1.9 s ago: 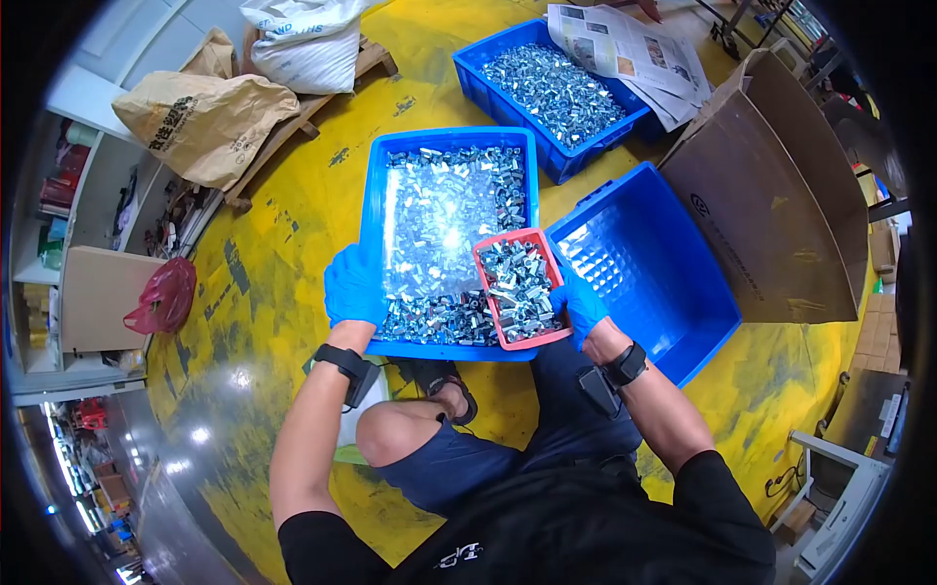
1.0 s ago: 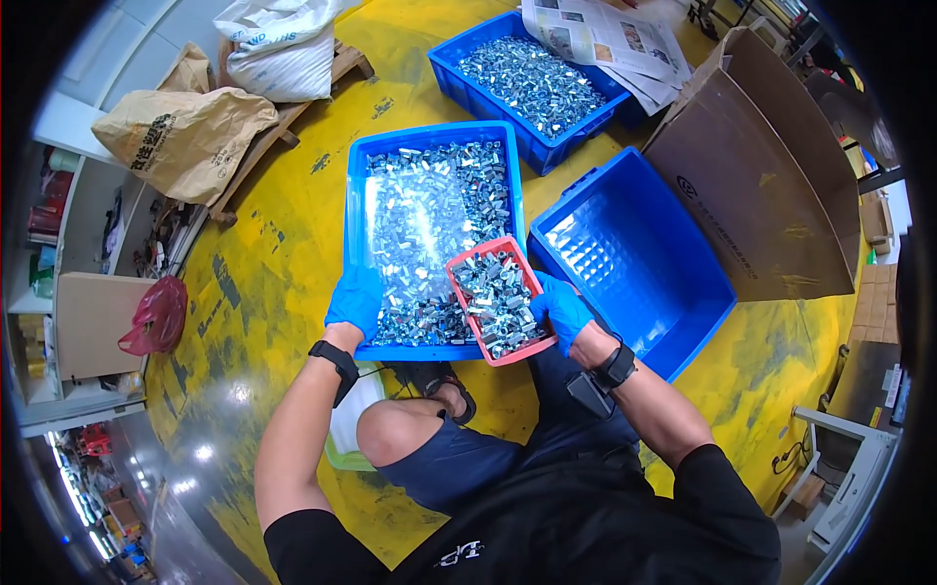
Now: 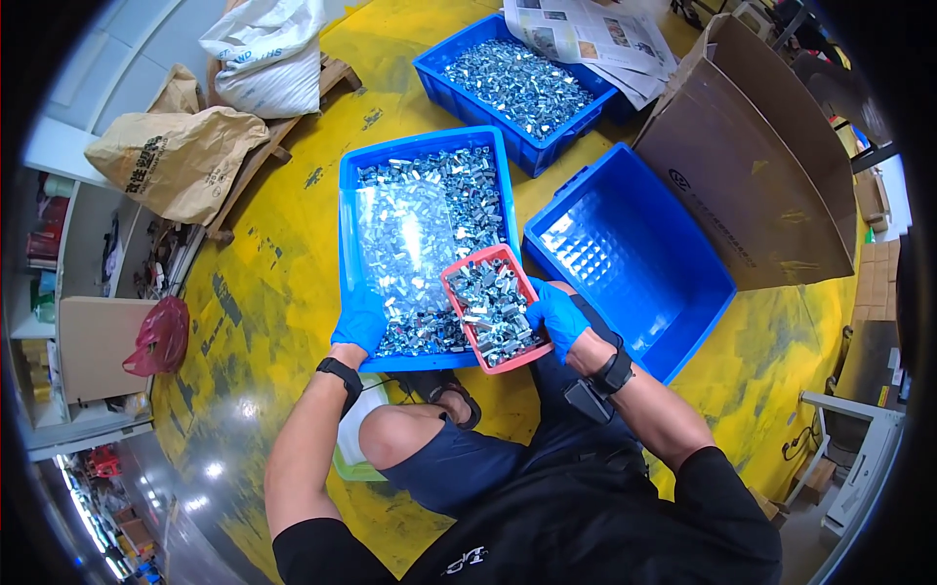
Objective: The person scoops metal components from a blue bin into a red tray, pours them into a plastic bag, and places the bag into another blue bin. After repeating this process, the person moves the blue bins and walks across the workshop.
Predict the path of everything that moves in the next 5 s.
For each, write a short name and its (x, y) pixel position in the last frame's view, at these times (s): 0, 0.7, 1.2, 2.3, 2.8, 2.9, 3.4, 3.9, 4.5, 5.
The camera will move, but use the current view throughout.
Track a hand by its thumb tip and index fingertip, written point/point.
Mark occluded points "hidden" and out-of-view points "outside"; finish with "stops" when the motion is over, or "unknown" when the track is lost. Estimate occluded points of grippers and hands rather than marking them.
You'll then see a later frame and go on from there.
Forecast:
small red plastic tray: (496, 309) (487, 330) (483, 339) (475, 297) (442, 230) (436, 227) (405, 219) (392, 194) (487, 221) (450, 236)
clear plastic bag: (404, 246) (405, 227) (429, 247) (419, 231) (398, 244) (397, 247) (363, 261) (358, 221) (382, 204) (394, 207)
left hand: (370, 309)/(372, 300) (373, 270)/(373, 260) (436, 312)/(440, 295) (434, 287)/(425, 284) (393, 260)/(398, 281) (386, 260)/(397, 283) (331, 257)/(347, 273) (315, 198)/(327, 211) (314, 202)/(329, 222) (407, 286)/(384, 287)
right hand: (525, 314)/(508, 286) (522, 331)/(498, 294) (515, 337)/(500, 294) (495, 289)/(485, 282) (407, 217)/(420, 209) (401, 208)/(412, 199) (368, 194)/(376, 185) (355, 163)/(377, 150) (513, 216)/(481, 180) (475, 226)/(452, 209)

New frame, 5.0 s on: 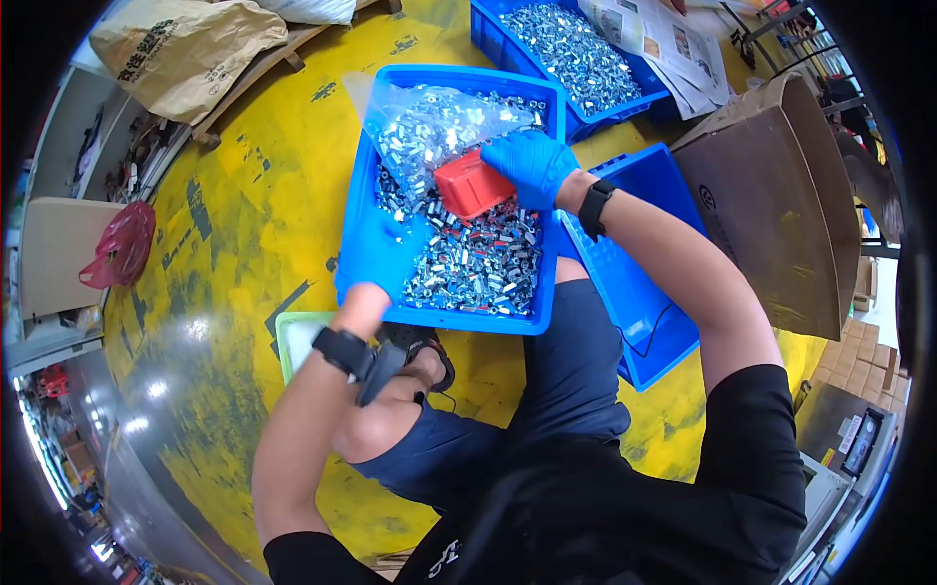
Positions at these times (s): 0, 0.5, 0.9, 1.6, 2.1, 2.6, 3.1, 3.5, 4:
small red plastic tray: (477, 181) (457, 196) (458, 202) (474, 203) (476, 214) (488, 208) (482, 208) (465, 220) (473, 223)
clear plastic bag: (432, 129) (432, 129) (432, 129) (432, 129) (432, 129) (432, 129) (432, 129) (432, 129) (461, 125)
left hand: (422, 226)/(392, 221) (472, 289)/(407, 221) (467, 249)/(398, 221) (454, 196)/(436, 201) (422, 252)/(380, 225) (501, 273)/(474, 230) (423, 229)/(417, 217) (473, 180)/(462, 168) (426, 95)/(430, 78)
right hand: (508, 179)/(487, 154) (483, 209)/(476, 181) (482, 224)/(490, 195) (477, 230)/(502, 202) (501, 221)/(499, 223) (506, 216)/(502, 207) (502, 222)/(497, 188) (478, 236)/(470, 200) (501, 241)/(489, 204)

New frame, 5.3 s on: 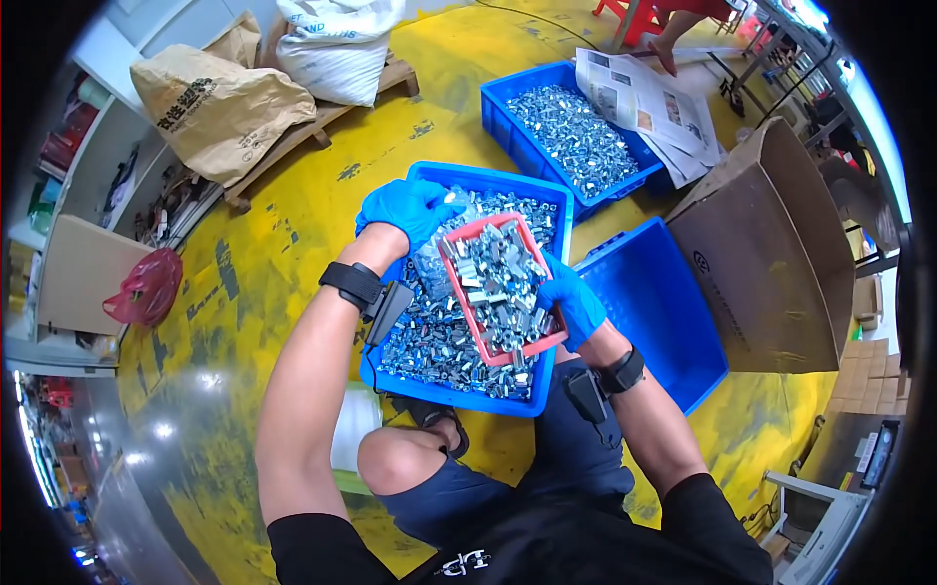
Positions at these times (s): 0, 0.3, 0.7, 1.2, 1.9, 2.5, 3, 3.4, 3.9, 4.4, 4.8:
small red plastic tray: (502, 288) (496, 262) (487, 295) (518, 298) (481, 337) (504, 330) (501, 293) (515, 283) (522, 256) (467, 222) (474, 227)
clear plastic bag: (444, 241) (431, 245) (448, 221) (441, 232) (452, 243) (433, 234) (456, 272) (449, 252) (462, 242) (428, 240) (437, 251)
left hand: (458, 208)/(439, 210) (453, 200)/(432, 200) (419, 227)/(376, 195) (454, 264)/(460, 267) (443, 320)/(452, 306) (484, 209)/(515, 181) (481, 234)/(471, 223) (458, 288)/(454, 301) (472, 270)/(488, 286) (402, 245)/(428, 271) (413, 244)/(413, 268)
right hand: (538, 298)/(516, 259) (527, 271)/(512, 253) (517, 300)/(503, 285) (550, 303)/(533, 283) (508, 327)/(503, 323) (530, 327)/(518, 315) (526, 287)/(513, 276) (540, 279)/(537, 274) (502, 226)/(494, 225) (432, 183)/(446, 171) (434, 186)/(460, 179)

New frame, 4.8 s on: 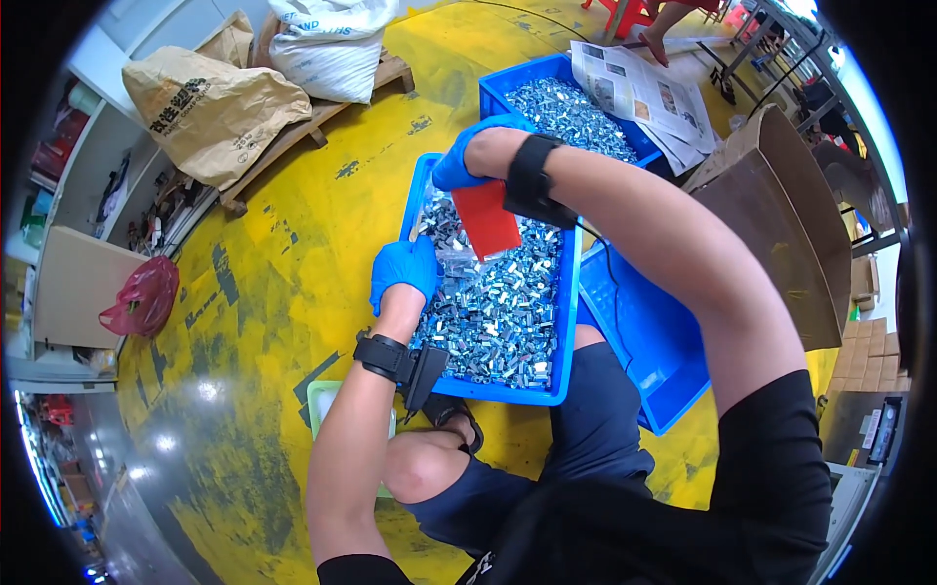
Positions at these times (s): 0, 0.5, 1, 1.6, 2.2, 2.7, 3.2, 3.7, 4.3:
small red plastic tray: (486, 218) (508, 338) (488, 316) (488, 316) (488, 316) (488, 316) (475, 321) (503, 216) (458, 214)
clear plastic bag: (447, 244) (457, 230) (450, 222) (640, 181) (666, 372) (651, 376) stops
left hand: (422, 238)/(423, 262) (409, 229)/(426, 255) (454, 256)/(464, 280) (616, 168)/(609, 207) (643, 394)/(644, 409) (679, 317)/(656, 320) (443, 318)/(422, 310) (450, 296)/(416, 285) (449, 274)/(413, 277)
right hand: (445, 177)/(469, 170) (528, 316)/(498, 292) (476, 182)/(491, 177) (701, 138)/(692, 140) (684, 355)/(685, 358) (684, 379)/(688, 377) (477, 291)/(471, 264) (528, 203)/(521, 176) (483, 234)/(467, 197)

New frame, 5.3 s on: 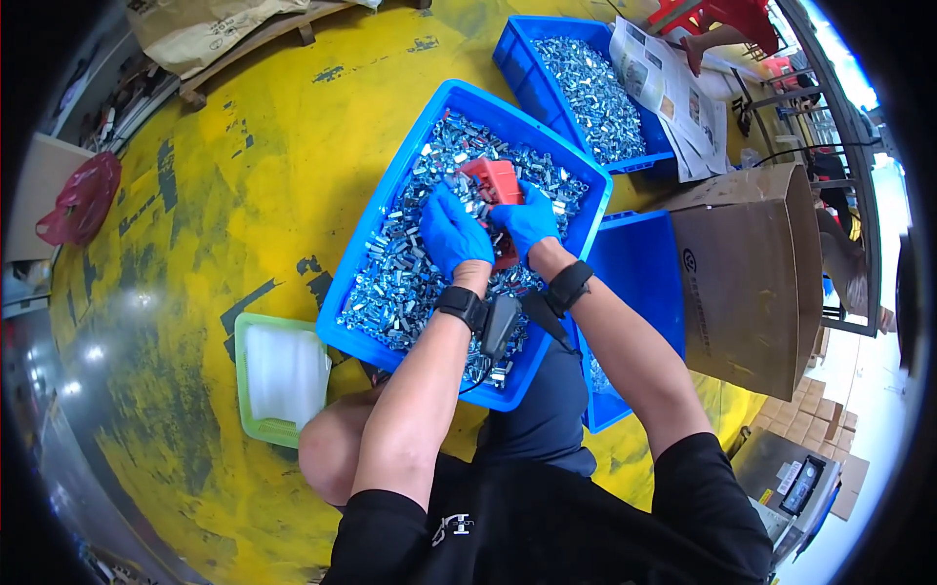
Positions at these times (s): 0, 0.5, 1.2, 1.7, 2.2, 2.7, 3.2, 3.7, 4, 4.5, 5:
small red plastic tray: (490, 205) (487, 219) (509, 211) (504, 209) (494, 210) (562, 224) (532, 251) (524, 275) (526, 274) (569, 300) (545, 301)
clear plastic bag: hidden hidden (276, 373) (275, 364) (215, 264) (411, 248) (411, 250) (418, 239) (365, 161) (441, 201) (419, 205)
left hand: (453, 193)/(443, 185) (473, 191)/(469, 176) (314, 340)/(281, 341) (287, 363)/(289, 361) (228, 294)/(235, 273) (487, 274)/(479, 259) (357, 281)/(312, 235) (358, 238)/(337, 232) (316, 113)/(300, 107) (475, 269)/(481, 229) (398, 268)/(391, 264)
right hand: (490, 211)/(505, 185) (511, 240)/(500, 225) (539, 217)/(543, 221) (530, 218)/(530, 224) (519, 228)/(519, 228) (585, 230)/(580, 239) (554, 253)/(553, 260) (550, 281)/(550, 278) (550, 281)/(545, 274) (589, 315)/(580, 300) (566, 307)/(566, 307)

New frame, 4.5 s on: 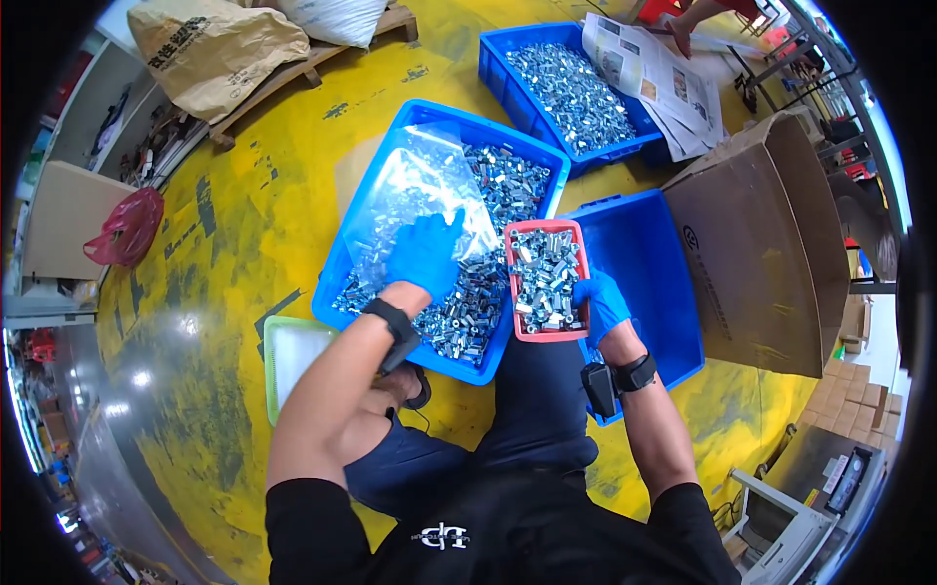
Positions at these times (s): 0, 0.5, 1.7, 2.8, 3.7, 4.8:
small red plastic tray: (548, 281) (516, 281) (469, 287) (416, 226) (442, 139) (459, 200)
clear plastic bag: (414, 202) (403, 209) (420, 200) (385, 254) (387, 251) (378, 253)
left hand: (455, 261)/(456, 223) (390, 265)/(385, 263) (413, 259)/(405, 261) (342, 253)/(336, 268) (297, 246)/(304, 275) (475, 299)/(425, 263)
right hand: (572, 295)/(562, 282) (543, 287)/(541, 287) (492, 278)/(483, 244) (367, 188)/(380, 179) (459, 113)/(452, 110) (482, 224)/(483, 195)

